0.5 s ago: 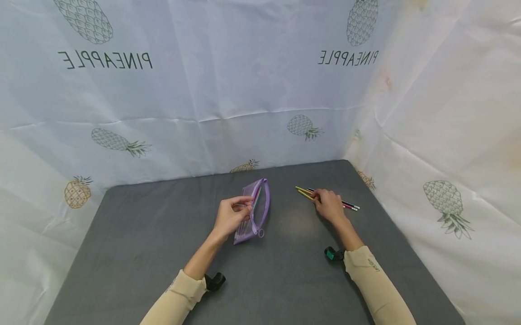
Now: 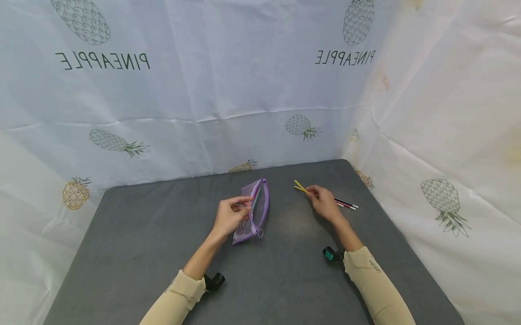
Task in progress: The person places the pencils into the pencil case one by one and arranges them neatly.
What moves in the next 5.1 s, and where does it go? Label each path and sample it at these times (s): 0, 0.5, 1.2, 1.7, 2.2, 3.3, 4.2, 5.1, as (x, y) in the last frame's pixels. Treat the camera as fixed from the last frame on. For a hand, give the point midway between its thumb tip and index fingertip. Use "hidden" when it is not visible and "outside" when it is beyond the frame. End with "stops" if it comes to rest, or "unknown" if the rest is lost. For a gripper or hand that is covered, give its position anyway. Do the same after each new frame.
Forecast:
yellow pencil: (313, 197) (301, 190) (278, 182) (268, 184) (265, 185) (257, 201) (261, 211) (255, 206)
right hand: (308, 193) (297, 183) (278, 172) (269, 175) (265, 177) (267, 183) (275, 191) (311, 195)

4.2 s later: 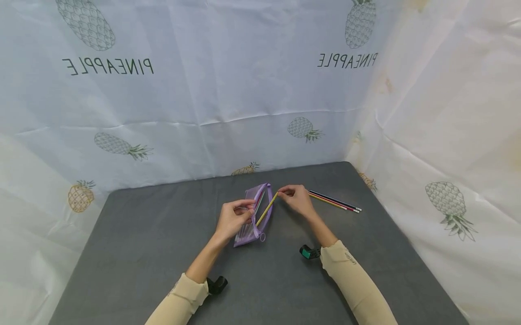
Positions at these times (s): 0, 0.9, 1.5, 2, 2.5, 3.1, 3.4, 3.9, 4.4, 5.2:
yellow pencil: (322, 200) (322, 200) (321, 202) (318, 199) (309, 192) (288, 185) (283, 184) (272, 183) (264, 203) (265, 211)
right hand: (277, 194) (314, 198) (317, 200) (313, 195) (303, 188) (287, 181) (283, 178) (272, 179) (264, 199) (274, 191)

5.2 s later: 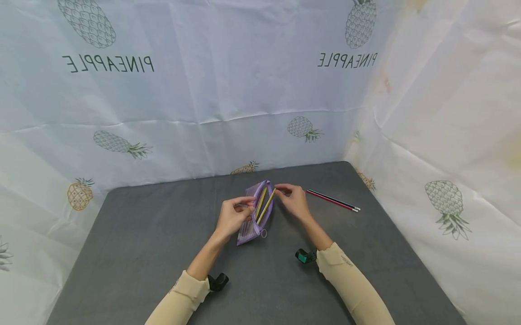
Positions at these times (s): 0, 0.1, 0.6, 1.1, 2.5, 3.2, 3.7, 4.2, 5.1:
red striped pencil: (332, 200) (332, 200) (332, 200) (332, 200) (308, 192) (287, 180) (273, 183) (267, 196) (268, 208)
right hand: (274, 189) (270, 189) (276, 194) (321, 196) (302, 189) (285, 172) (274, 176) (268, 192) (281, 187)

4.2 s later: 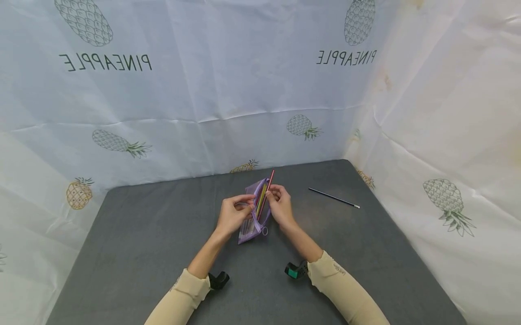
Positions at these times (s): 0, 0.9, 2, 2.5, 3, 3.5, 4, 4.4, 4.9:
red striped pencil: (266, 195) (267, 207) (261, 215) (257, 209) stops
dark blue striped pencil: (334, 198) (334, 198) (334, 198) (334, 198) (334, 198) (332, 198) (331, 197) (322, 191) (294, 186)
right hand: (267, 191) (281, 186) (276, 192) (268, 197) (304, 192) (330, 197) (329, 194) (317, 187) (293, 179)

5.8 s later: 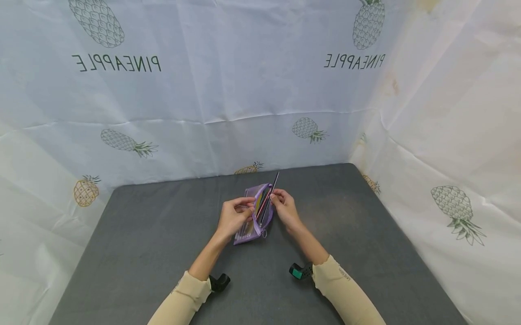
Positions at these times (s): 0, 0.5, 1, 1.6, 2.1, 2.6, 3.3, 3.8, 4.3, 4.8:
dark blue striped pencil: (270, 197) (271, 216) (265, 214) (257, 218) hidden hidden hidden hidden hidden hidden
left hand: (254, 206) (255, 206) (254, 207) (253, 210) (259, 217) (254, 215) (248, 218) (236, 210) (242, 214) (256, 229)
right hand: (270, 195) (269, 204) (276, 196) (269, 199) (284, 200) (286, 202) (282, 203) (267, 206) (275, 200) (284, 203)

